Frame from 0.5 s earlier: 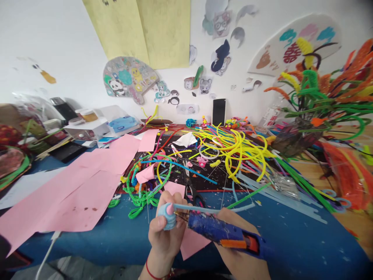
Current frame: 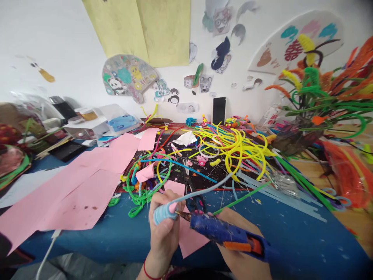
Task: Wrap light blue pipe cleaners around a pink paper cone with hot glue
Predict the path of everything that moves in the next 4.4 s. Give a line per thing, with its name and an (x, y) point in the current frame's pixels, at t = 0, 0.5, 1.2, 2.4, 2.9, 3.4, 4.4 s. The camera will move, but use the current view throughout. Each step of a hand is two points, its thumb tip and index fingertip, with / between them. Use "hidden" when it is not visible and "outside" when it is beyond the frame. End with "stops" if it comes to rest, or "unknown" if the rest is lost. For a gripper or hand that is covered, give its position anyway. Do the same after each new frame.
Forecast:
pink paper cone wrapped in light blue pipe cleaner: (164, 213) (162, 217) (160, 226) (150, 236) (143, 249) (160, 228) (160, 229)
blue hot glue gun: (227, 235) (226, 237) (227, 239) hidden (221, 230) (216, 229) (213, 234)
left hand: (172, 218)/(170, 212) (174, 214)/(168, 206) (174, 213)/(168, 213) (157, 229)/(161, 237) (156, 251)/(149, 248) (155, 232)/(159, 226) (154, 231)/(159, 228)

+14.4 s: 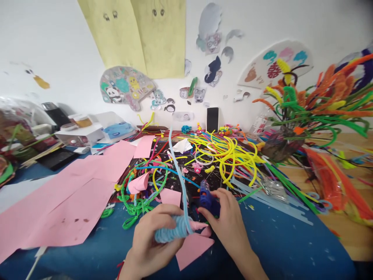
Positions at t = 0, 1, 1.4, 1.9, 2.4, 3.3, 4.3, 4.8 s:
pink paper cone wrapped in light blue pipe cleaner: (176, 229) (196, 220) (203, 237) (214, 242) (216, 243) (214, 243) (191, 243) (197, 245)
left hand: (180, 228)/(176, 228) (186, 226)/(187, 222) (203, 243)/(191, 227) (212, 257)/(205, 235) (217, 257)/(211, 238) unknown
right hand: (202, 206)/(211, 195) (198, 236)/(201, 223) (207, 257)/(210, 227) (230, 242)/(219, 230) (230, 239)/(219, 235) (236, 262)/(215, 234) (218, 235)/(214, 235) (238, 250)/(223, 247)

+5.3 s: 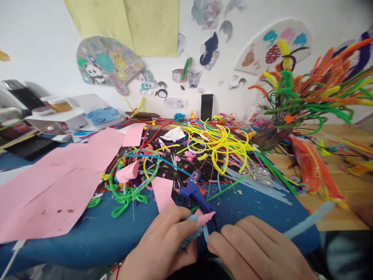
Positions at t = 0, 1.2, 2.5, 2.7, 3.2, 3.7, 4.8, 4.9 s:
pink paper cone wrapped in light blue pipe cleaner: (191, 229) (196, 251) (189, 254) (175, 246) (171, 239) (183, 224) (207, 243) (207, 243)
left hand: (191, 236)/(203, 226) (196, 253)/(217, 255) (193, 262)/(197, 249) (183, 252)/(181, 241) (172, 250)/(172, 232) (188, 231)/(185, 219) (210, 243)/(200, 227) (210, 242)/(201, 227)

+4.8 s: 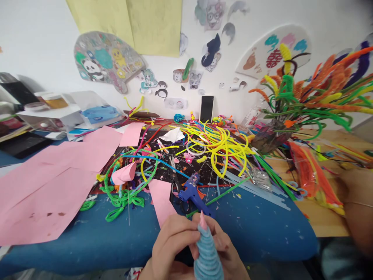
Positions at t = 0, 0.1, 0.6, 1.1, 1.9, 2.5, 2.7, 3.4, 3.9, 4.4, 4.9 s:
pink paper cone wrapped in light blue pipe cleaner: (207, 253) (207, 252) (205, 253) (202, 254) (196, 232) (195, 234) (195, 236) (195, 240) (180, 234) (177, 237) (178, 244)
left hand: (210, 254)/(200, 236) (210, 252)/(201, 236) (202, 251)/(197, 234) (199, 242)/(197, 245) (194, 241)/(196, 226) (192, 241)/(191, 226) (191, 241)/(190, 228) (189, 248)/(188, 234) (185, 238)/(182, 226) (175, 243)/(178, 229) (179, 249)/(178, 238)
right hand: (198, 247)/(195, 236) (197, 246)/(195, 235) (199, 246)/(192, 234) (196, 253)/(192, 241) (195, 230)/(193, 221) (194, 237)/(192, 223) (195, 237)/(194, 225) (195, 238)/(192, 231) (191, 232)/(184, 225) (192, 233)/(187, 228) (191, 242)/(187, 239)

